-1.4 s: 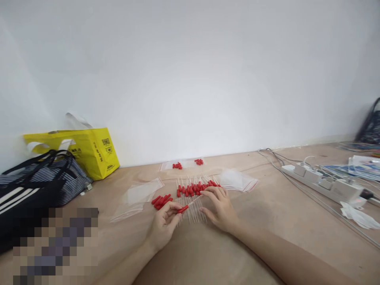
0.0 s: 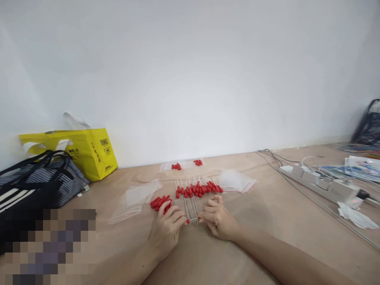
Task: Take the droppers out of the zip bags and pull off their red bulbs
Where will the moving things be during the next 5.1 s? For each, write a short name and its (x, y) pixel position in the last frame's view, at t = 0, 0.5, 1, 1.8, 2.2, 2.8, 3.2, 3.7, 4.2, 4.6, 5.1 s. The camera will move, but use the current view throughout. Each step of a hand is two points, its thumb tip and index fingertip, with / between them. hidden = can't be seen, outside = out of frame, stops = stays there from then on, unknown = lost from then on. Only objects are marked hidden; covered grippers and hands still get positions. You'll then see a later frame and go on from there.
red rubber bulb: (187, 222) (147, 195) (156, 195) hidden hidden hidden hidden hidden hidden hidden hidden
clear glass dropper tube: (197, 219) (207, 202) (203, 207) hidden hidden hidden hidden hidden hidden hidden hidden
red rubber bulb: hidden hidden hidden hidden hidden (184, 218) (189, 220) (189, 222) (177, 219) (152, 197) (156, 196)
clear glass dropper tube: hidden hidden hidden hidden hidden (196, 215) (198, 219) (198, 221) (204, 211) (212, 201) (207, 204)
left hand: (181, 219)/(187, 224) (149, 197)/(152, 192) (154, 198)/(153, 198) (194, 185)/(192, 188) (197, 180)/(194, 180) (183, 216)/(183, 221) (189, 219)/(190, 221) (185, 220)/(189, 225) (177, 218)/(183, 221) (152, 200)/(156, 194) (156, 199)/(154, 198)
right hand: (202, 218)/(199, 221) (212, 204)/(207, 209) (205, 205)/(201, 206) (216, 199)/(211, 202) (215, 200)/(210, 203) (197, 217)/(193, 210) (200, 219)/(196, 220) (202, 219)/(197, 224) (207, 212)/(204, 216) (216, 203)/(209, 203) (209, 204)/(207, 208)

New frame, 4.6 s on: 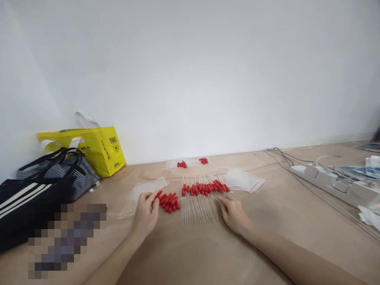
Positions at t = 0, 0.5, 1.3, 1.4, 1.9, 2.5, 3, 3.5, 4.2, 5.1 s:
red rubber bulb: hidden hidden hidden hidden (185, 206) (194, 216) (194, 220) (181, 212) (165, 205) hidden
clear glass dropper tube: hidden hidden hidden hidden (196, 194) (204, 215) (204, 219) (215, 195) (214, 205) hidden
left hand: (158, 197)/(162, 191) (162, 196)/(161, 195) (198, 186)/(192, 191) (198, 186)/(193, 190) (183, 206)/(182, 210) (193, 217)/(196, 213) (190, 219)/(194, 222) (177, 212)/(182, 212) (169, 204)/(168, 202) unknown
right hand: (222, 202)/(215, 202) (215, 202)/(213, 206) (222, 201)/(217, 203) (222, 201)/(217, 202) (217, 202)/(214, 195) (206, 215)/(201, 215) (209, 218)/(205, 222) (221, 201)/(214, 203) (217, 203)/(214, 207) (219, 200)/(215, 200)

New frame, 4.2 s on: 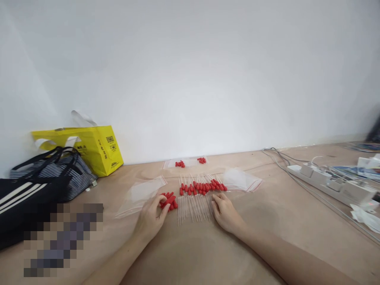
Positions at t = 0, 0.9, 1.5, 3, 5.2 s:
red rubber bulb: hidden hidden (180, 201) (195, 220) hidden
clear glass dropper tube: hidden hidden (194, 192) (204, 219) hidden
right hand: (214, 202)/(211, 206) (217, 200)/(213, 199) (214, 200)/(212, 191) (209, 217)/(204, 222) (221, 200)/(216, 201)

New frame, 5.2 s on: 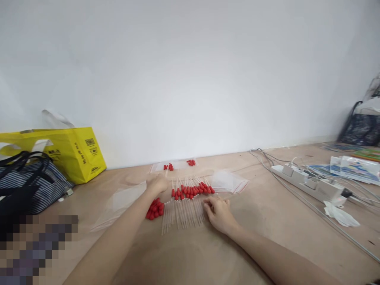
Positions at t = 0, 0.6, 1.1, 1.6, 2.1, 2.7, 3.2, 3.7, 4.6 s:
red rubber bulb: hidden (175, 223) (177, 231) (145, 208) (137, 205) (127, 211) hidden hidden hidden
clear glass dropper tube: (167, 172) (186, 222) (187, 229) (207, 201) (201, 208) (201, 210) hidden hidden hidden
left hand: (170, 178)/(168, 176) (175, 224)/(177, 226) (174, 229)/(178, 234) (146, 209)/(151, 203) (139, 208)/(136, 207) (131, 207)/(132, 206) (171, 196)/(172, 199) (185, 186)/(181, 186) (173, 223)/(170, 229)
right hand: (208, 205)/(203, 206) (186, 227)/(180, 219) (189, 229)/(186, 234) (211, 205)/(203, 206) (204, 205)/(201, 209) (202, 206)/(200, 206) (205, 208)/(200, 206) (205, 209)/(200, 206) (187, 224)/(183, 218)

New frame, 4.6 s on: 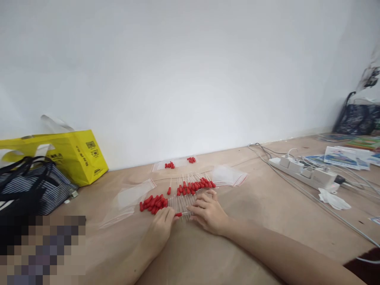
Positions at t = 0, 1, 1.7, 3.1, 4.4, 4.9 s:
red rubber bulb: (178, 215) (183, 220) (165, 208) hidden hidden hidden
clear glass dropper tube: (189, 213) (192, 219) (204, 196) (213, 194) hidden hidden
red rubber bulb: (169, 191) (169, 191) (169, 191) hidden (181, 222) (181, 224)
clear glass dropper tube: (170, 182) (170, 182) (170, 182) hidden (188, 221) (190, 222)
left hand: (177, 215)/(176, 221) (181, 219)/(184, 222) (163, 210)/(167, 208) unknown
right hand: (191, 216)/(186, 210) (195, 218)/(191, 221) (208, 199)/(206, 208) (215, 192)/(210, 195) (191, 220)/(190, 223) (194, 221)/(192, 224)

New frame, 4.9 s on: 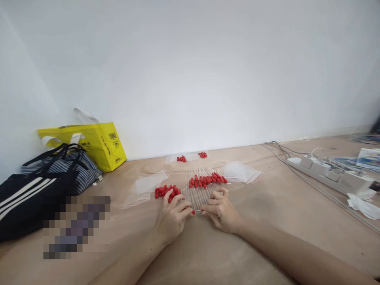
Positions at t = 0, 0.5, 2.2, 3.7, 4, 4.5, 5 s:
red rubber bulb: (192, 212) (160, 188) (155, 183) stops
clear glass dropper tube: (201, 211) (221, 188) (221, 191) hidden hidden hidden hidden
left hand: (189, 210)/(193, 214) (159, 192)/(163, 185) (193, 171)/(191, 170) (191, 209)/(188, 215) (192, 211)/(188, 216) (191, 211)/(190, 217) (185, 208)/(190, 213)
right hand: (205, 211)/(203, 214) (227, 193)/(220, 194) (223, 189)/(220, 190) (204, 209)/(204, 213) (204, 210)/(205, 215) (204, 210)/(206, 216) (211, 206)/(213, 215)

